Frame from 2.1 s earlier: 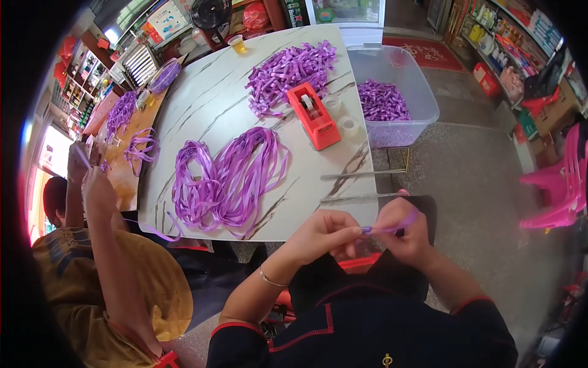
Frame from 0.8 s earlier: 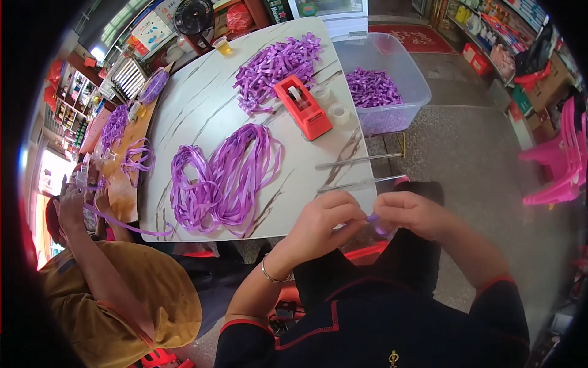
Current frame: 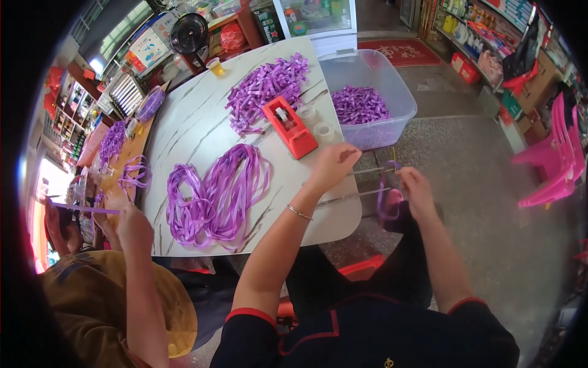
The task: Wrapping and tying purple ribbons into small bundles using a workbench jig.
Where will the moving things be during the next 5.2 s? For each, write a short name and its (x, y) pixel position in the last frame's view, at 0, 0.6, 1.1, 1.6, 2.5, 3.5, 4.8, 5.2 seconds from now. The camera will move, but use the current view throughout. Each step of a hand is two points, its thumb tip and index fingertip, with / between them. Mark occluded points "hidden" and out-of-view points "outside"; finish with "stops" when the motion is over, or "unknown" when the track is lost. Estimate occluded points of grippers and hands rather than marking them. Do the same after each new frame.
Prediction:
purple ribbon: (386, 191) (371, 180) (373, 215) (381, 236) (393, 237) (366, 183) stops
left hand: (358, 155)/(357, 155) (369, 167)/(363, 166) (365, 167)/(359, 164) (365, 166)/(358, 163) (366, 168)/(361, 165) (367, 172)/(360, 172) stops
right hand: (401, 172)/(396, 176) (373, 186)/(367, 186) (384, 265)/(378, 266) (390, 311)/(387, 305) (414, 311)/(407, 297) (364, 188)/(373, 183) (368, 185)/(369, 186) (372, 184)/(366, 188)

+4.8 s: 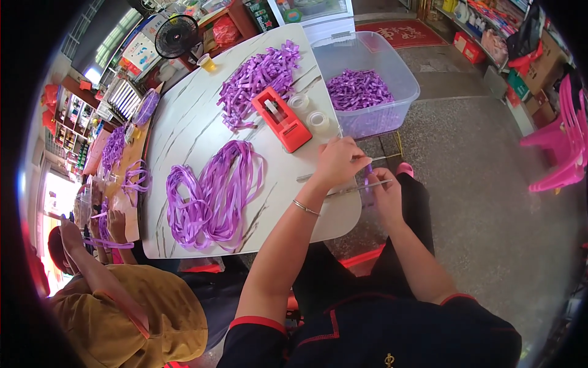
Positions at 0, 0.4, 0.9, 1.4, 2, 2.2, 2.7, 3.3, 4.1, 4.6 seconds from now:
purple ribbon: (369, 177) (369, 172) (377, 210) (387, 230) (397, 233) (393, 188) (359, 135) (377, 199) (368, 159) (371, 176)
left hand: (367, 163)/(362, 162) (367, 162)/(362, 160) (365, 158)/(359, 157) (365, 155)/(357, 154) (364, 155)/(358, 155) (366, 160)/(360, 161) (356, 148)/(352, 154) (367, 163)/(362, 161) (356, 149)/(352, 154) (368, 161)/(362, 160)
right hand: (370, 176)/(371, 177) (374, 175)/(368, 179) (389, 262)/(385, 263) (394, 308)/(396, 303) (410, 317)/(407, 302) (432, 224)/(418, 204) (347, 81)/(336, 92) (391, 238)/(383, 240) (364, 134)/(357, 142) (376, 188)/(373, 190)

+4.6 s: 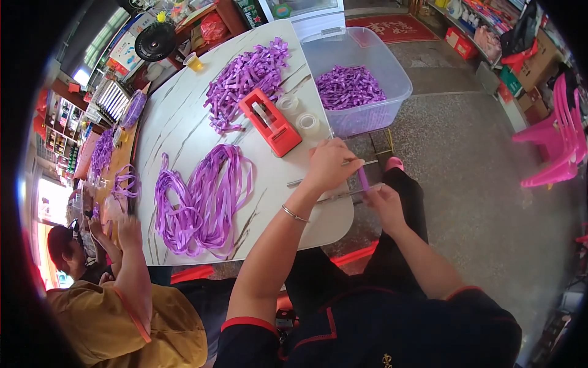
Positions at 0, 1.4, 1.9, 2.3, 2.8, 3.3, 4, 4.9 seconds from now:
purple ribbon: (363, 178) (366, 174) (364, 182) (363, 181) (369, 192) (364, 180) (369, 187) (367, 180)
left hand: (360, 165)/(354, 163) (370, 200)/(375, 197) (365, 213)/(369, 198) (367, 213)/(373, 196) stops
right hand: (368, 190)/(365, 192) (376, 186)/(373, 193) (314, 125)/(314, 128) (275, 120)/(280, 122) (291, 142)/(297, 145) (333, 147)/(339, 148) (367, 178)/(372, 171) (374, 165)/(373, 172)

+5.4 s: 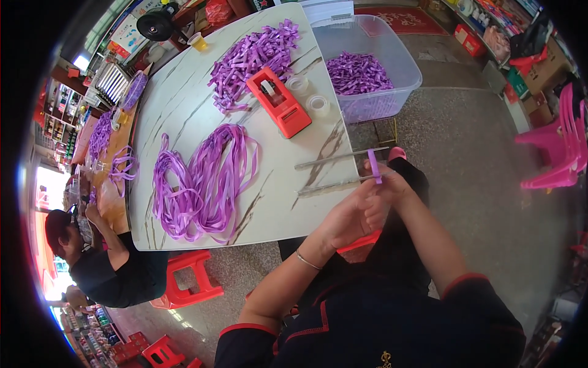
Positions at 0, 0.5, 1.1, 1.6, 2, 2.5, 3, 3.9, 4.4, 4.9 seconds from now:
purple ribbon: (375, 167) (375, 166) (374, 166) (374, 167) (372, 159) (375, 166) (380, 177) (350, 197) (206, 92) hidden
left hand: (372, 201)/(386, 180) (373, 202)/(383, 180) (373, 203)/(386, 180) (372, 203)/(383, 180) (373, 203)/(383, 179) (373, 203)/(385, 178) (379, 204)/(388, 190) (351, 206)/(354, 199) (210, 95)/(206, 90) (218, 141)/(218, 140)
right hand: (372, 164)/(366, 166) (389, 153)/(380, 161) (368, 173)/(359, 171) (382, 157)/(374, 165) (367, 166)/(382, 167) (372, 166)/(364, 168) (375, 150)/(370, 159) (362, 206)/(355, 207) (350, 205)/(342, 196) (347, 207)/(340, 199)

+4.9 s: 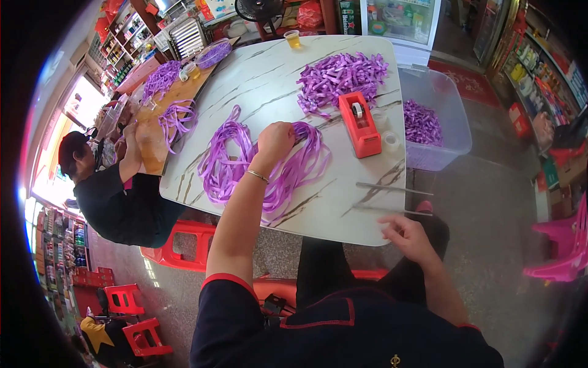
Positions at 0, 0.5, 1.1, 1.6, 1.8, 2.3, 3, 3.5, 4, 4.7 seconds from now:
purple ribbon: (296, 136) (271, 126) (275, 122) (380, 214) (392, 247) (425, 217) (436, 232) (455, 204) (434, 223) (435, 217)
left hand: (291, 134)/(290, 133) (286, 106)/(285, 106) (297, 64)/(305, 62) (401, 156)/(409, 155) (400, 173)/(409, 170) (417, 210)/(423, 214) (435, 210)/(439, 216) (447, 211)/(449, 211) (438, 195)/(442, 203) (392, 201)/(390, 214)
right hand: (386, 230)/(382, 222) (387, 232)/(382, 223) (386, 228)/(382, 215) (408, 197)/(396, 178) (426, 203)/(417, 192) (442, 213)/(441, 199) (446, 212)/(446, 205) (444, 225)/(441, 213) (415, 273)/(414, 270) (449, 245)/(471, 217)

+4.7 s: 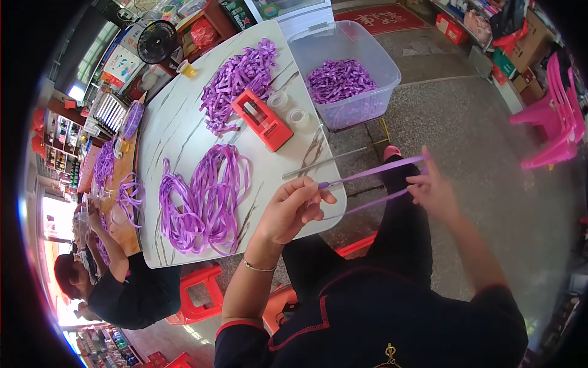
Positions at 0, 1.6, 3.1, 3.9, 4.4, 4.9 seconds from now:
purple ribbon: (377, 172) (364, 213) (354, 160) (364, 205) (374, 221) (377, 221)
left hand: (310, 183)/(313, 198) (357, 204)/(358, 214) (346, 148)/(342, 146) stops
right hand: (415, 189)/(426, 149) (378, 195)/(373, 195) (357, 164)/(350, 170) (383, 258)/(377, 260) (393, 295)/(389, 290) (397, 298)/(392, 291)

